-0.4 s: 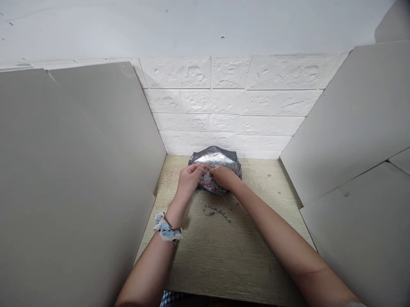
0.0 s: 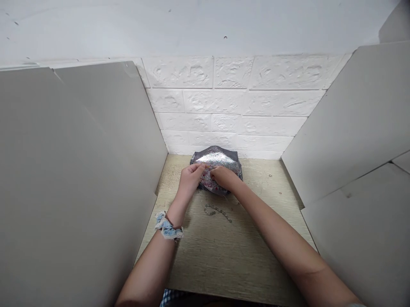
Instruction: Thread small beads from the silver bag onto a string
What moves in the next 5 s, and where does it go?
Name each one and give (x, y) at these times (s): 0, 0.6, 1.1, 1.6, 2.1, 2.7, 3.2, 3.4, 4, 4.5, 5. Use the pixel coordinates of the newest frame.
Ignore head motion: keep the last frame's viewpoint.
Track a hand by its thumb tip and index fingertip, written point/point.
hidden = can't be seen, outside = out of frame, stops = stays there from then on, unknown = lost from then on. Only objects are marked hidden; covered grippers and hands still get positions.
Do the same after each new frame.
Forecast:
left hand: (205, 165)/(207, 168) (206, 164)/(208, 167) (204, 164)/(207, 168) (202, 165)/(201, 173) (202, 166)/(200, 174) (202, 166)/(201, 174) (202, 166)/(203, 174) (202, 166)/(203, 173) (208, 164)/(209, 169) (205, 165)/(205, 171) (204, 165)/(205, 170)
right hand: (214, 176)/(213, 180) (209, 159)/(208, 159) (208, 161)/(205, 161) (206, 163)/(203, 164) (206, 163)/(204, 163) (205, 165)/(202, 164) (204, 166)/(204, 165) (205, 167)/(205, 167) (210, 164)/(207, 166) (215, 173)/(213, 177) (214, 173)/(212, 177)

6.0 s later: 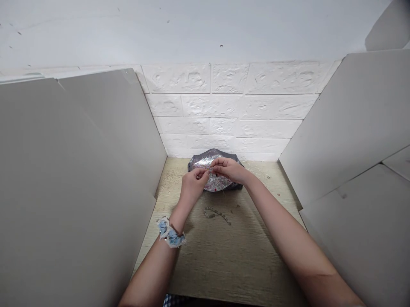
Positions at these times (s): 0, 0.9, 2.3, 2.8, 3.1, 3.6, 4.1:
right hand: (212, 170)/(211, 168) (211, 169)/(211, 168) (210, 173)/(212, 172) (208, 171)/(207, 172) (208, 169)/(209, 171) (209, 166)/(209, 162) (210, 163)/(208, 160)

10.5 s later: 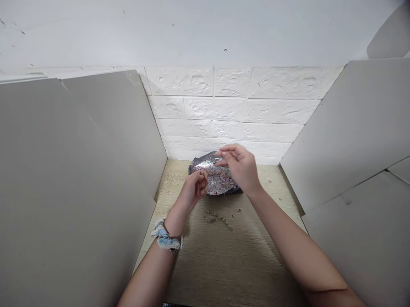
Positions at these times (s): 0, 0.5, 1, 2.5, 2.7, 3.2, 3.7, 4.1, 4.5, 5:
left hand: (205, 178)/(205, 178) (198, 176)/(198, 180) (207, 176)/(201, 184) (207, 173)/(207, 181) (207, 173)/(206, 182) (204, 171)/(202, 180) (208, 175)/(207, 183) (209, 176)/(205, 186) (208, 175)/(206, 185) (211, 177)/(211, 186)

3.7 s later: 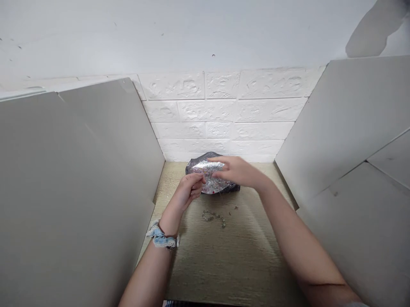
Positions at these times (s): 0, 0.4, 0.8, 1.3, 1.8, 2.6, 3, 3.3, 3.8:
clear string with small beads: (213, 217) (214, 217) (210, 216) (209, 215) (207, 211) (204, 206) (203, 207) (202, 208) (198, 208)
left hand: (203, 175)/(203, 183) (204, 176)/(200, 185) (203, 175)/(201, 185) (206, 177)/(207, 186) (208, 179)/(207, 187) (206, 177)/(205, 186) (212, 180)/(209, 186) (206, 180)/(204, 188) (190, 180)/(197, 188)
right hand: (216, 172)/(209, 160) (235, 144)/(231, 149) (316, 117)/(307, 116) (211, 179)/(208, 181) (258, 130)/(255, 134) (277, 124)/(271, 128) (275, 127)/(270, 129) (259, 140)/(255, 142) (240, 159)/(235, 149)

